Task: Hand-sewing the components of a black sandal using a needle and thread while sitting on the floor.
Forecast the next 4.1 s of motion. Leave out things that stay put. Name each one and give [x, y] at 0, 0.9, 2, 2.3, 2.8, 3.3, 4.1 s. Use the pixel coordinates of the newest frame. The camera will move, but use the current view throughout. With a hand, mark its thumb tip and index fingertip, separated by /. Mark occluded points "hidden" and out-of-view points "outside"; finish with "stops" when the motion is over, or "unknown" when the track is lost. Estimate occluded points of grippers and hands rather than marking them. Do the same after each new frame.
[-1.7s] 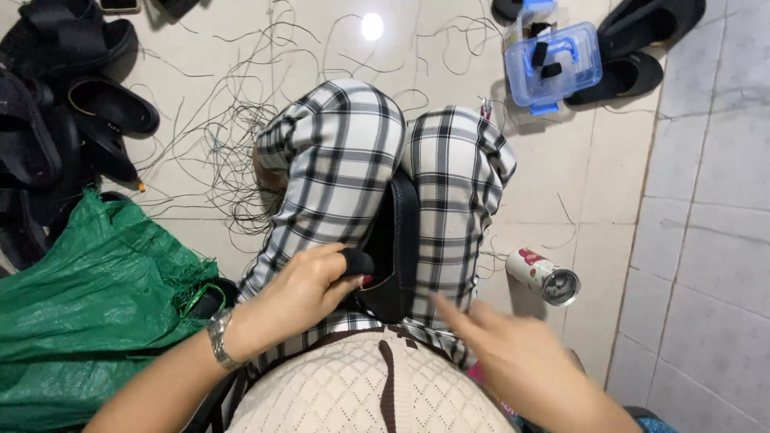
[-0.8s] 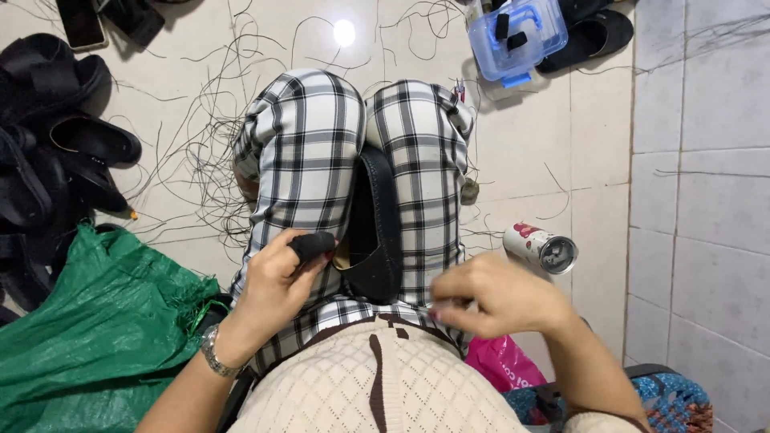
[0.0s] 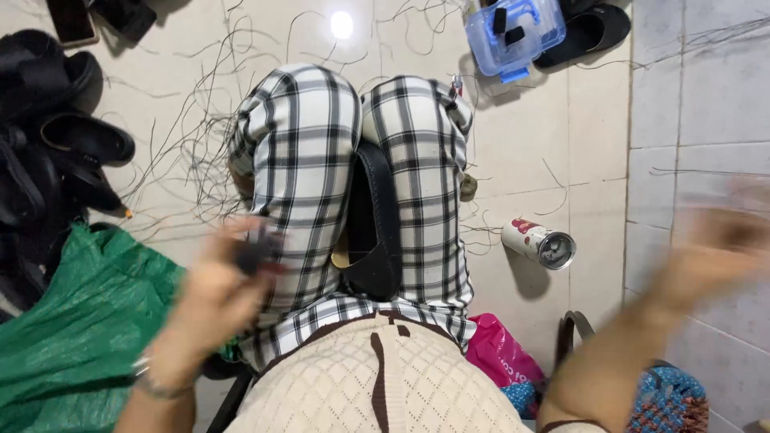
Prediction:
sewing awl with wooden handle: hidden [445, 241] [431, 257] [433, 262] [430, 253] [434, 244] [440, 255]
black sewing thread: [415, 256] [392, 249] [402, 249] [389, 247] [374, 251] [380, 245] [389, 249]
left hand: [260, 268]/[254, 280] [302, 328]/[282, 341] [320, 319]/[308, 335] [349, 196]/[374, 196] [354, 273]/[344, 245] [367, 265]/[336, 285] [373, 272]/[367, 271]

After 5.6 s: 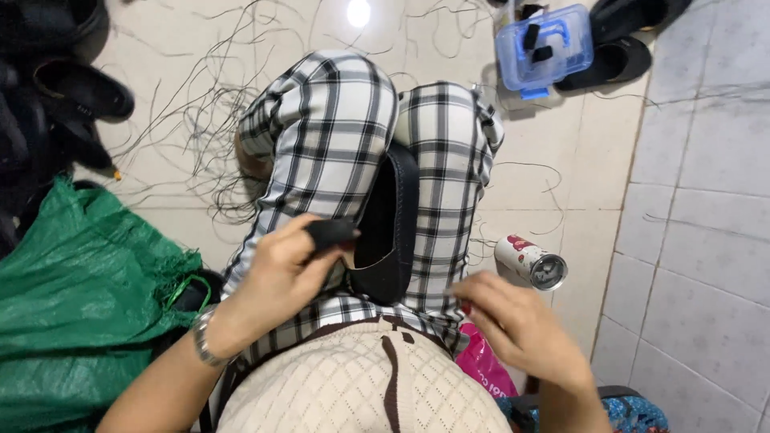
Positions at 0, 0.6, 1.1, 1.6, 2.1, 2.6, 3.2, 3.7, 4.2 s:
black sandal: [386, 224] [387, 227] [382, 225] [382, 225] [382, 225] [382, 225] [384, 225] [383, 223] [416, 228]
sewing awl with wooden handle: hidden [413, 302] [421, 284] [708, 279] [441, 277] [425, 257] [438, 261] [428, 262] hidden
black sewing thread: [383, 260] [384, 254] [383, 257] [379, 251] [393, 259] [331, 248] [385, 255] [390, 259] hidden
left hand: [338, 253]/[355, 242] [355, 268]/[349, 274] [336, 264]/[335, 262] [309, 272]/[313, 252] [365, 288]/[335, 279] [232, 242]/[219, 265] [366, 279]/[351, 277] [378, 280]/[354, 284] [402, 297]/[389, 292]
right hand: [464, 311]/[450, 291] [409, 291]/[405, 290] [443, 256]/[438, 244] [652, 253]/[651, 215] [417, 268]/[420, 266] [424, 264]/[416, 248] [448, 273]/[413, 248] [432, 277]/[407, 254] [438, 238]/[465, 172]

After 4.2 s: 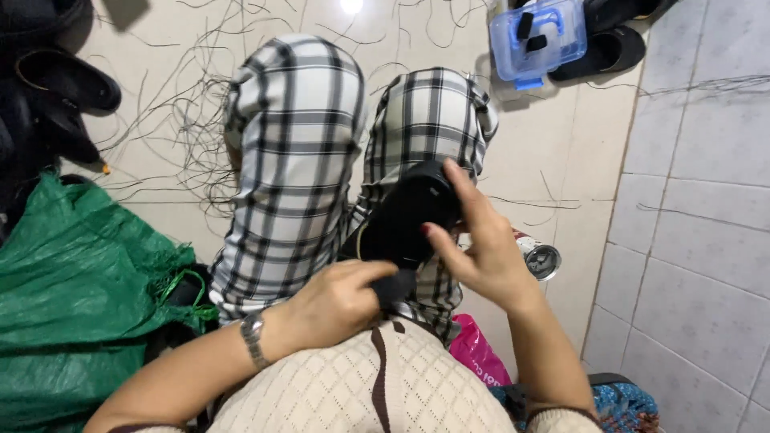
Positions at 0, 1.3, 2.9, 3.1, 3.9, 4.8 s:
black sandal: [405, 223] [376, 221] [368, 218] stops
sewing awl with wooden handle: hidden hidden [724, 261] [702, 237] [409, 264] [421, 275]
black sewing thread: hidden [372, 254] [403, 243] [406, 252] [360, 249] [363, 251]
left hand: [393, 294]/[380, 288] [343, 268]/[331, 274] [130, 193]/[106, 184] [233, 234]/[222, 230] [301, 270]/[300, 263] [293, 278]/[284, 278]
right hand: [428, 232]/[453, 164] [432, 288]/[401, 246] [698, 263]/[717, 248] [674, 257]/[683, 236] [389, 257]/[392, 252] [402, 276]/[404, 272]

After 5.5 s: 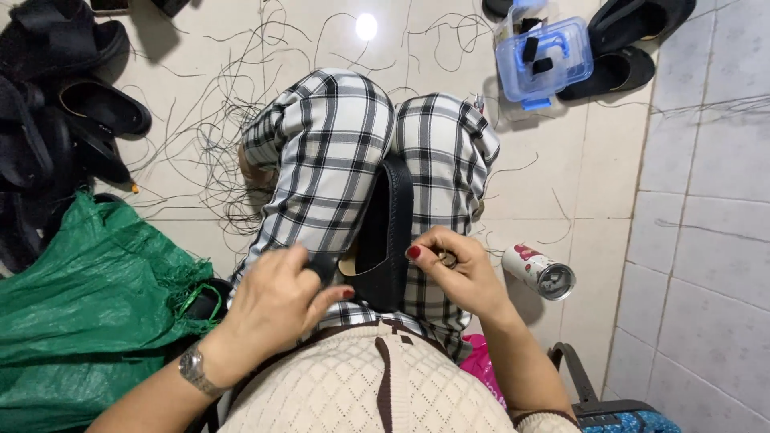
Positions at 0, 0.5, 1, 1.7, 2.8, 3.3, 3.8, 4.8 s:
sewing awl with wooden handle: [445, 257] [441, 264] [438, 269] [415, 267] hidden hidden hidden hidden
black sewing thread: [385, 260] [336, 256] [391, 259] [386, 257] [381, 259] [397, 248] [403, 254] [339, 249]
left hand: [343, 288]/[306, 294] [207, 223]/[186, 220] [380, 281]/[355, 288] [343, 281]/[327, 283] [336, 263]/[348, 249] [186, 213]/[177, 199] [325, 279]/[339, 252] [215, 187]/[201, 199]
right hand: [413, 252]/[415, 261] [470, 263]/[444, 240] [449, 283]/[411, 255] [439, 293]/[419, 259] [443, 271]/[432, 262] unknown

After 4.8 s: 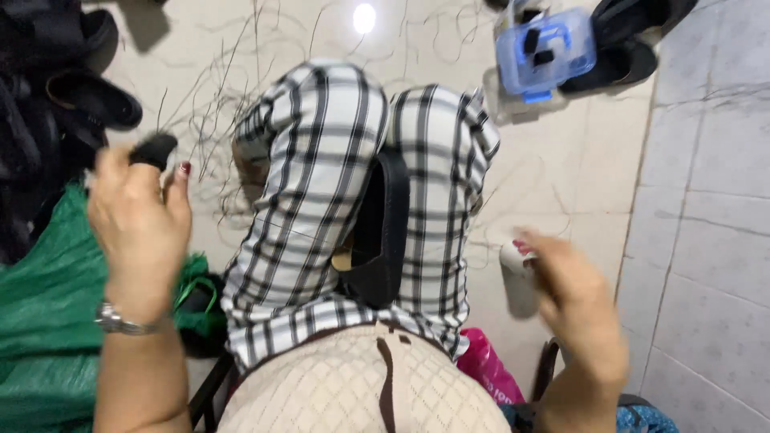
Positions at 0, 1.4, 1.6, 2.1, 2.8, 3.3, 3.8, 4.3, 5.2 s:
black sandal: [377, 229] [377, 229] [374, 233] [366, 241] [383, 245] [426, 248] [390, 234] [387, 228] [384, 224]
sewing awl with wooden handle: hidden [442, 263] [422, 269] [413, 269] [415, 215] [518, 235] [409, 196] [443, 257] [431, 254]
black sewing thread: [337, 245] [390, 255] [370, 261] [364, 270] [369, 266] [376, 261] [384, 257] [392, 251] [392, 252]
left hand: [210, 178]/[195, 189] [353, 237]/[342, 250] [342, 272]/[306, 276] [330, 289]/[299, 298] [322, 257]/[303, 290] [262, 323]/[259, 310] [375, 269]/[352, 268] [382, 277]/[346, 276] [386, 275]/[357, 279]
right hand: [525, 266]/[515, 229] [412, 256]/[416, 260] [400, 260]/[404, 266] [398, 271]/[396, 266] [403, 209]/[414, 157] [476, 237]/[500, 186] [391, 201]/[407, 148] [436, 266]/[412, 250] [432, 265]/[405, 247]

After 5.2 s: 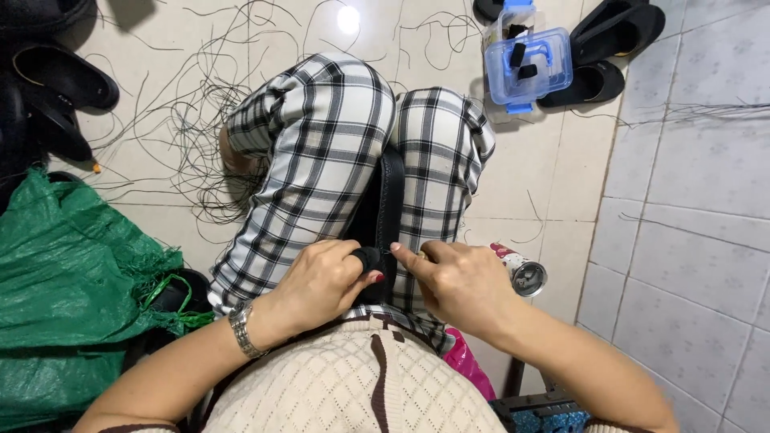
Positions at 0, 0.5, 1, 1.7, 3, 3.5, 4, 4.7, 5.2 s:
sewing awl with wooden handle: [423, 256] [398, 252] [396, 259] hidden hidden [446, 270] [460, 245] [437, 264] [435, 262]
black sewing thread: [385, 254] [375, 249] [378, 253] [383, 264] [383, 256] [384, 261] [373, 254] [365, 252] [385, 257]
left hand: [379, 276]/[350, 280] [354, 268]/[333, 271] [347, 276]/[364, 266] [346, 263]/[357, 250] [135, 214]/[117, 197] [301, 298]/[279, 310] [314, 259]/[303, 259] [324, 257]/[303, 271] [383, 277]/[351, 284]
right hand: [425, 266]/[398, 249] [410, 256]/[402, 248] [415, 283]/[412, 265] [492, 326]/[446, 271] unknown

